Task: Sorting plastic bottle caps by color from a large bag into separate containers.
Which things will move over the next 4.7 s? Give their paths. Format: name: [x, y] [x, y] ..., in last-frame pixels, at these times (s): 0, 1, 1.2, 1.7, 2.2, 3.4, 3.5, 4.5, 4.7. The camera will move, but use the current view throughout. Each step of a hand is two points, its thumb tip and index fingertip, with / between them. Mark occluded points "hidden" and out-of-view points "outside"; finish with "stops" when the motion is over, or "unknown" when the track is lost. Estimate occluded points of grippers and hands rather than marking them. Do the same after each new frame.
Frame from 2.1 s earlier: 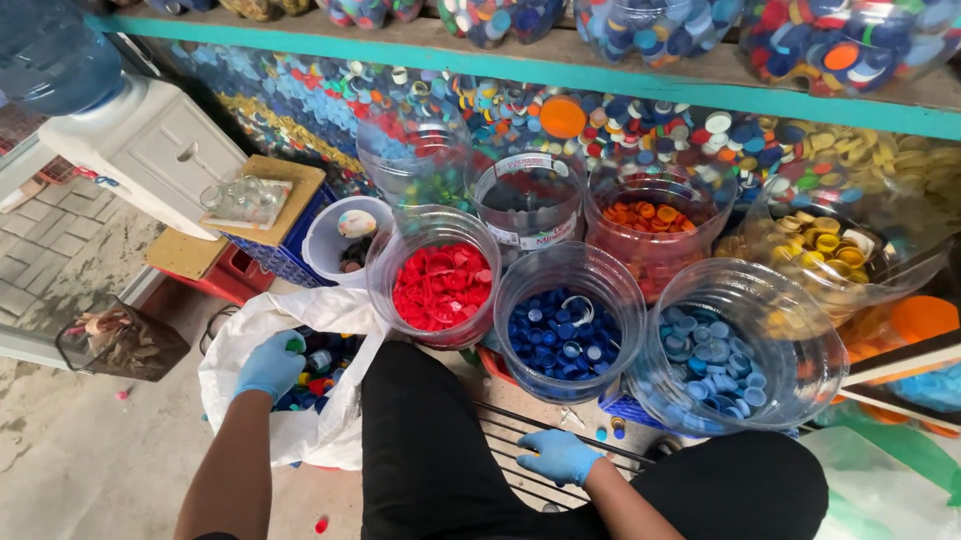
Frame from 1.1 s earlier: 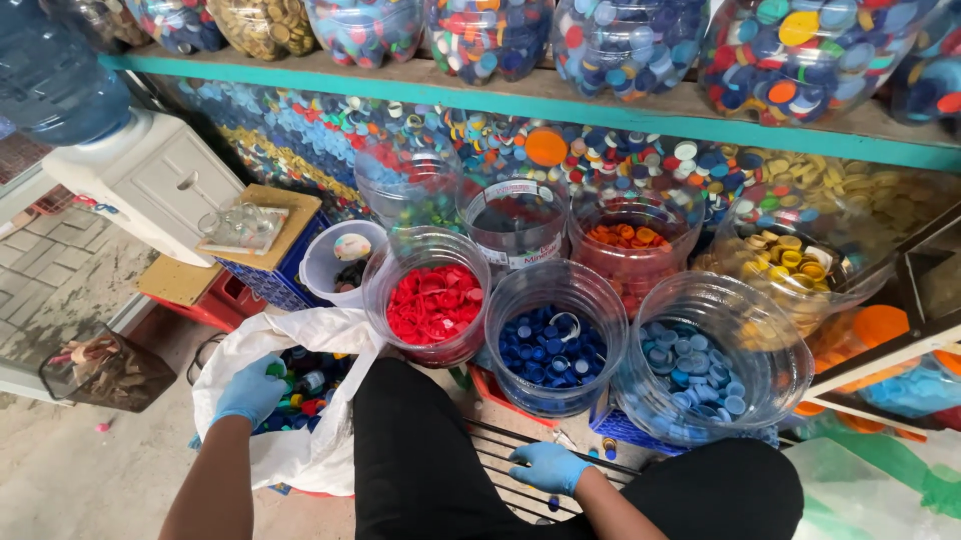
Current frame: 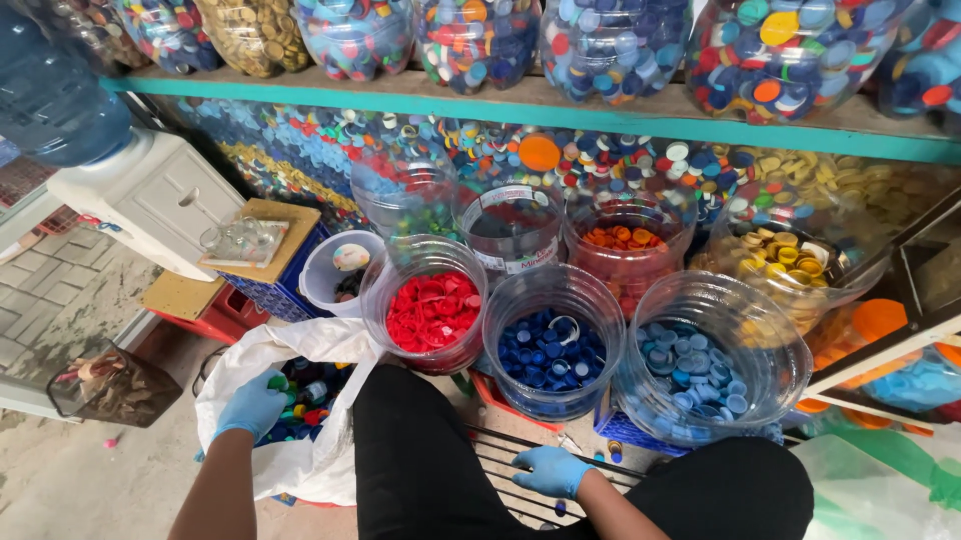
handful of mixed-color bottle caps: hidden [269, 430] [267, 432] [262, 434] [259, 433] [268, 428] [268, 427] [362, 341] [449, 333]
left hand: [279, 398]/[287, 387] [278, 415]/[278, 417] [275, 416]/[284, 399] [272, 417]/[277, 395] [267, 416]/[281, 407] [277, 407]/[277, 413] [277, 409]/[277, 415] [371, 313]/[377, 303] [464, 307]/[464, 290]
right hand: [513, 473]/[511, 462] [513, 472]/[510, 461] [511, 472]/[510, 461] [511, 470]/[509, 461] [511, 469]/[510, 462] [510, 469]/[509, 462] [511, 469]/[509, 461] [488, 437]/[473, 424] [504, 374]/[493, 346]

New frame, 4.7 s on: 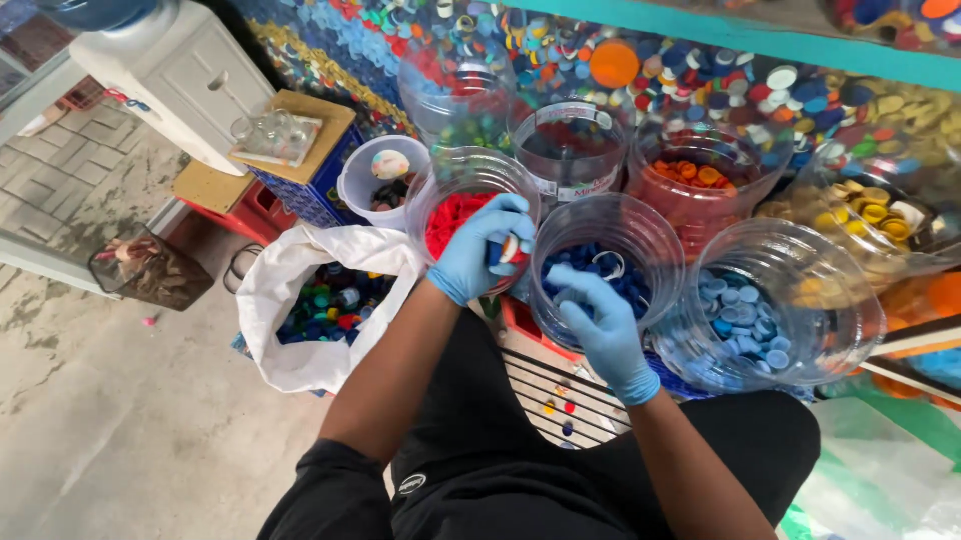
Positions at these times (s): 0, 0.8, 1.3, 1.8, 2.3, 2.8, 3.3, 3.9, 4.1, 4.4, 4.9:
handful of mixed-color bottle caps: [506, 255] [619, 284] [607, 284] [592, 282] [596, 294] [601, 295] [600, 302] [604, 321] [607, 320] [608, 323] [598, 324]
orange bottle cap: hidden [619, 285] [602, 283] [588, 282] [602, 294] [600, 295] [598, 302] [604, 317] [605, 317] [607, 320] [618, 302]
left hand: [527, 229]/[527, 211] [631, 246]/[634, 244] [607, 236]/[614, 249] [580, 240]/[586, 259] [593, 239]/[606, 265] [590, 251]/[606, 276] [595, 254]/[611, 287] [602, 266]/[626, 306] stops
right hand: [562, 303]/[553, 273] [738, 274]/[789, 244] [587, 300]/[598, 264] [590, 298]/[595, 274] [583, 296]/[589, 255] [625, 281]/[627, 268] [704, 282]/[732, 253] [683, 272]/[677, 267] [791, 269]/[787, 266] [709, 298]/[736, 259] [610, 307]/[618, 273]

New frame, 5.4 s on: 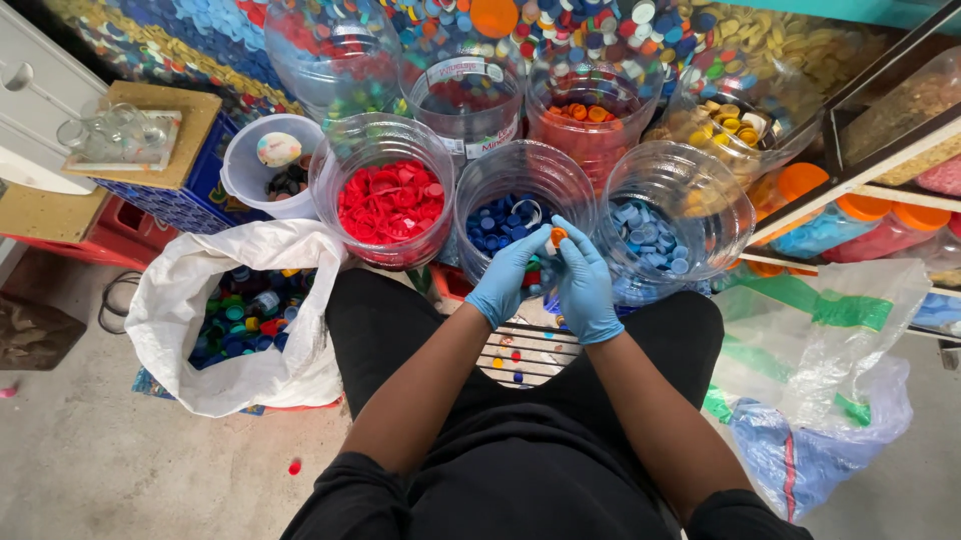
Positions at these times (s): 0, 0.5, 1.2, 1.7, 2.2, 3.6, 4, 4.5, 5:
handful of mixed-color bottle caps: [533, 274] [521, 274] [503, 268] [489, 274] [488, 280] [508, 269] [499, 266] hidden hidden
orange bottle cap: [557, 235] [609, 117] hidden hidden hidden hidden hidden hidden hidden
white bottle cap: [550, 246] [535, 251] [515, 240] [499, 107] [486, 25] hidden hidden hidden hidden
left hand: [556, 224]/[554, 246] [543, 232]/[544, 253] [509, 221]/[517, 241] [494, 233]/[505, 253] [492, 263]/[520, 246] [511, 259]/[524, 219] [505, 260]/[513, 212] [478, 258]/[465, 192] [433, 246]/[402, 184]
right hand: [562, 239]/[561, 217] [617, 117]/[618, 104] [513, 217]/[488, 199] [488, 120]/[480, 91] [473, 32]/outside [538, 190]/[534, 167] [504, 250]/[495, 229] [459, 248]/[468, 231] [418, 238]/[413, 216]

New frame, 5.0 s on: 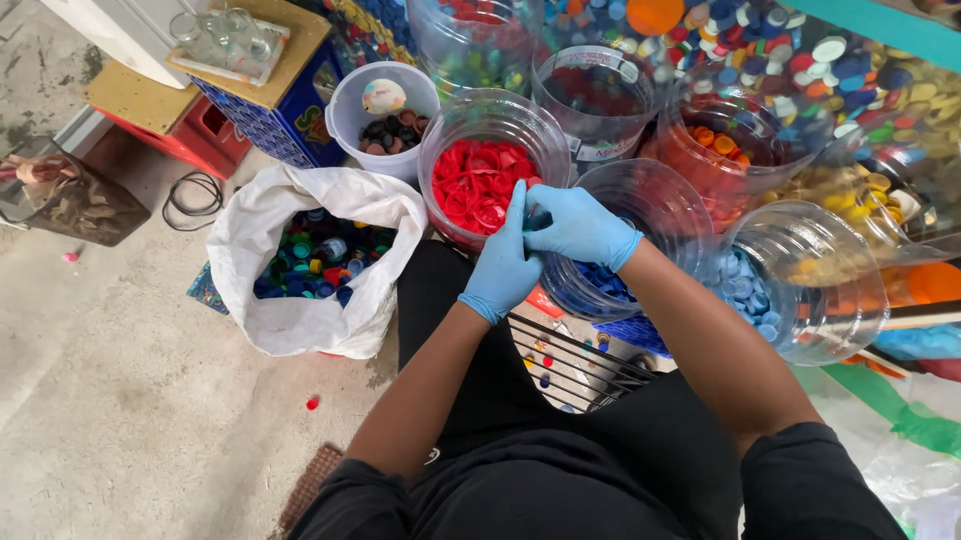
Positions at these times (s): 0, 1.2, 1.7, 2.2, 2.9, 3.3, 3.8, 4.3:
handful of mixed-color bottle caps: hidden [484, 255] [551, 273] [560, 289] [506, 315] [515, 266] [516, 288] [503, 248]
green bottle cap: hidden [483, 235] [563, 247] [603, 226] hidden hidden hidden hidden
red bottle cap: hidden hidden hidden [565, 282] [510, 301] [517, 250] [538, 222] hidden
left hand: [536, 254]/[522, 181] [490, 235]/[494, 214] [562, 252]/[562, 234] [564, 287]/[579, 254] [516, 318]/[532, 286] [524, 257]/[519, 228] [517, 265]/[524, 236] [491, 258]/[486, 221]
right hand: [522, 241]/[521, 215] [508, 38]/[496, 33] [554, 265]/[542, 235] [600, 213]/[593, 214] outside/[534, 2] [546, 147]/[522, 140] [532, 238]/[521, 212] [487, 257]/[474, 234]

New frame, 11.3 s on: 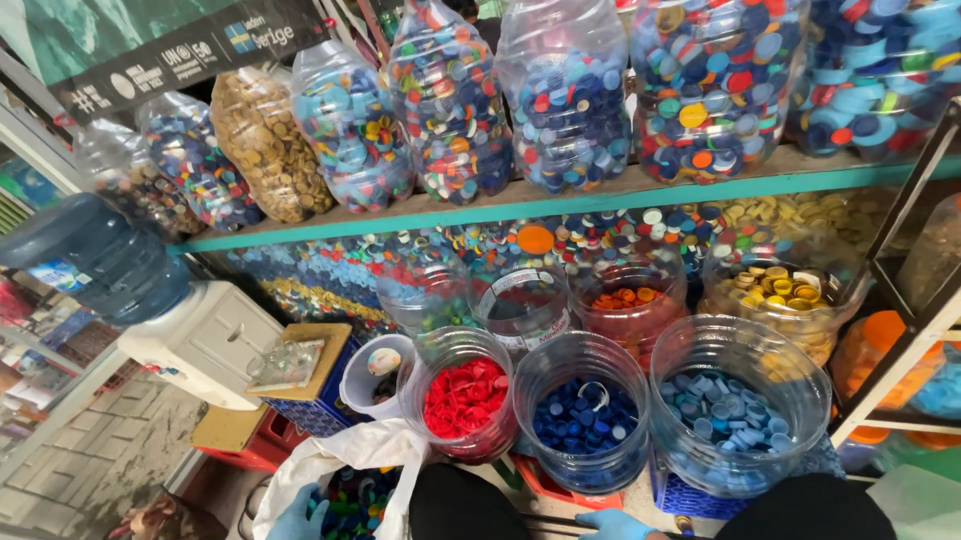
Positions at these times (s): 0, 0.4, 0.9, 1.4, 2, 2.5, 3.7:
handful of green and blue bottle caps: hidden [310, 491] [304, 503] [403, 424] [547, 376] [557, 366] [500, 456]
left hand: [328, 499]/[318, 483] [323, 487]/[316, 486] [315, 497]/[304, 486] [418, 433]/[410, 405] [567, 386]/[563, 347] [577, 370]/[577, 357] [495, 424]/[505, 426]
right hand: outside/[577, 537] [591, 531]/[585, 510] [588, 536]/[589, 518] [585, 539]/[583, 522] outside/[570, 526] outside/[564, 525] [494, 484]/[485, 444]

